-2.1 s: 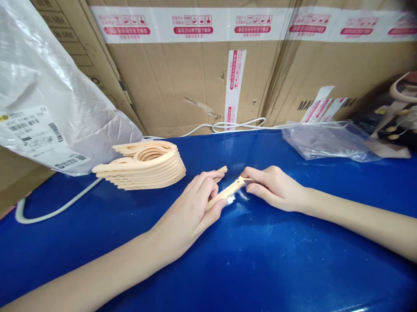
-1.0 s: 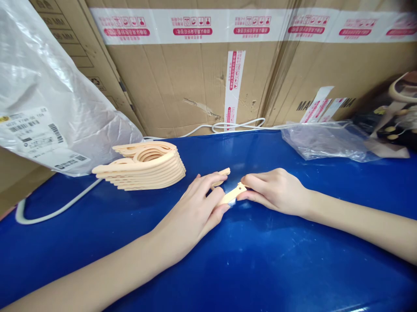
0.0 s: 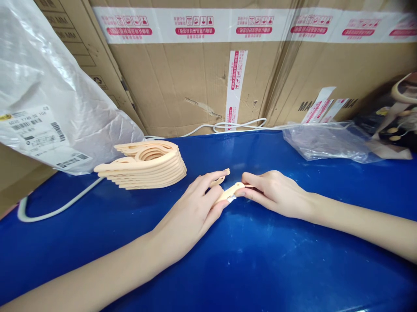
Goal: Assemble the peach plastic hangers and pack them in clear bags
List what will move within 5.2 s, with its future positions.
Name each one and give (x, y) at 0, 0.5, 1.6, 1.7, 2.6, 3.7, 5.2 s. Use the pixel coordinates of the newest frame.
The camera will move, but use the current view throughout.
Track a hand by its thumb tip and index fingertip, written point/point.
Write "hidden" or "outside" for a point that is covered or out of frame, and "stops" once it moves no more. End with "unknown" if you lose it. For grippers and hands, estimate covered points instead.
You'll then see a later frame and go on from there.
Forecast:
peach folding hanger: (222, 190) (221, 191) (220, 190) (220, 190) (222, 192) (223, 195) (212, 194)
small peach hanger clip: (248, 185) (247, 186) (247, 178) (247, 179) hidden (254, 200) hidden
left hand: (226, 200)/(225, 205) (227, 202)/(223, 208) (225, 200)/(223, 206) (225, 200)/(222, 206) (226, 202)/(224, 209) (227, 207)/(221, 215) (212, 187)/(217, 183)
right hand: (236, 192)/(252, 195) (238, 195)/(250, 192) (234, 193)/(255, 190) (234, 192)/(254, 189) (239, 195)/(255, 191) (239, 202)/(256, 199) (248, 205)/(234, 212)

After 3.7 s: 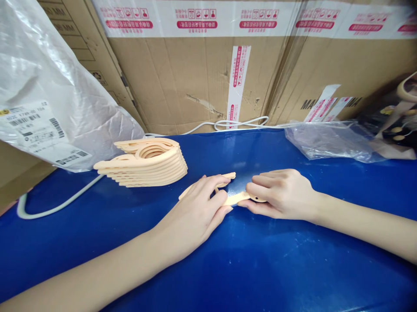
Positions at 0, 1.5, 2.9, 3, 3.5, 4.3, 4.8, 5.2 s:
peach folding hanger: (225, 193) (214, 192) (232, 209) (229, 203) (226, 194) (236, 185) (135, 142) (139, 148)
left hand: (229, 206)/(223, 214) (214, 185)/(219, 181) (214, 203)/(224, 189) (212, 198)/(218, 184) (234, 223)/(221, 172) (246, 215)/(236, 151) (147, 156)/(139, 119) (153, 161)/(151, 131)
right hand: (241, 201)/(259, 198) (250, 204)/(236, 210) (242, 197)/(241, 191) (241, 201)/(251, 203) (244, 188)/(254, 195) (257, 168)/(253, 179) (245, 189)/(236, 174) (245, 188)/(236, 174)

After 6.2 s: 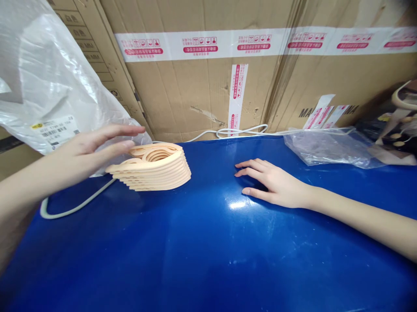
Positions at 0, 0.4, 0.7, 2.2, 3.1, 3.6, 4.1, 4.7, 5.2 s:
clear plastic bag: (330, 148) (330, 148) (330, 148) (330, 148) (329, 147) (332, 148) (331, 140) (251, 188) (252, 180)
left hand: (138, 142)/(144, 132) (133, 151)/(134, 147) (133, 149)/(134, 147) (216, 215)/(225, 191) (215, 215)/(225, 192) (216, 216)/(225, 193) (214, 216)/(223, 192) (199, 191)/(211, 173) (201, 200)/(208, 196)
right hand: (243, 192)/(236, 179) (244, 192)/(236, 179) (243, 192)/(236, 178) (244, 191)/(239, 177) (314, 155)/(305, 149) (309, 150)/(304, 147) (305, 120)/(303, 120) (265, 233)/(251, 241) (272, 216)/(255, 220)

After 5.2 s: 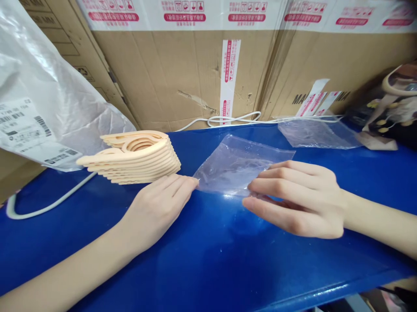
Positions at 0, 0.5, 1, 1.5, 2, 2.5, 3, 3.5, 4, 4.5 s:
clear plastic bag: (242, 167) (252, 181) (246, 198) (242, 201) (245, 196) (245, 203) (244, 199) (243, 199) (234, 199) (236, 198)
left hand: (189, 191)/(196, 186) (187, 191)/(200, 187) (188, 192)/(207, 183) (213, 236)/(214, 183) (206, 219)/(217, 188) (210, 246)/(214, 177) (210, 244)/(220, 184) (206, 232)/(224, 196) (115, 156)/(122, 106) (115, 149)/(121, 125)
right hand: (263, 205)/(245, 210) (253, 236)/(247, 234) (232, 284)/(205, 274) (279, 164)/(264, 165) (248, 189)/(255, 193) (246, 215)/(216, 183) (245, 196)/(221, 174) (260, 176)/(247, 175) (256, 172)/(258, 177) (274, 158)/(261, 156)

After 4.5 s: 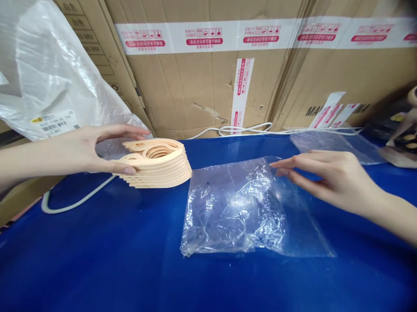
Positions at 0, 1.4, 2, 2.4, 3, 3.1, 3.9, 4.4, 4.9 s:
peach folding hanger: (151, 152) (264, 199) (297, 183) (257, 185) (236, 187) (232, 186) (225, 186) (221, 185) (221, 185)
left hand: (138, 156)/(144, 134) (231, 249)/(219, 174) (222, 238)/(221, 183) (225, 239)/(226, 189) (222, 244)/(234, 202) (222, 245)/(235, 202) (223, 243)/(236, 214) (223, 242)/(236, 218) (172, 172)/(170, 134)
right hand: (288, 173)/(274, 169) (276, 231)/(253, 164) (305, 199)/(279, 162) (262, 207)/(248, 164) (258, 192)/(248, 168) (254, 190)/(248, 169) (252, 191)/(247, 177) (255, 197)/(244, 177) (290, 222)/(256, 171)

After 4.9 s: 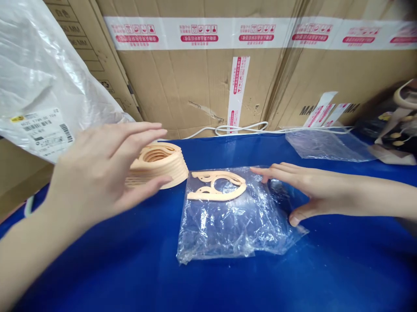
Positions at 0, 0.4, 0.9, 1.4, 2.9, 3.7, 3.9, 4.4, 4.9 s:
peach folding hanger: (151, 156) (149, 158) (150, 159) (151, 163) (223, 206) (232, 218) (238, 232) (286, 159) (291, 187)
left hand: (167, 173)/(164, 133) (167, 173)/(152, 144) (167, 167)/(157, 144) (158, 166)/(161, 146) (219, 239)/(211, 177) (224, 245)/(222, 188) (234, 262)/(229, 200) (204, 209)/(205, 208) (210, 223)/(220, 203)
right hand: (288, 220)/(254, 170) (297, 214)/(258, 171) (298, 226)/(256, 177) (274, 170)/(260, 155) (259, 208)/(244, 191) (257, 243)/(247, 167) (258, 272)/(244, 190) (291, 172)/(273, 130) (313, 195)/(276, 158)

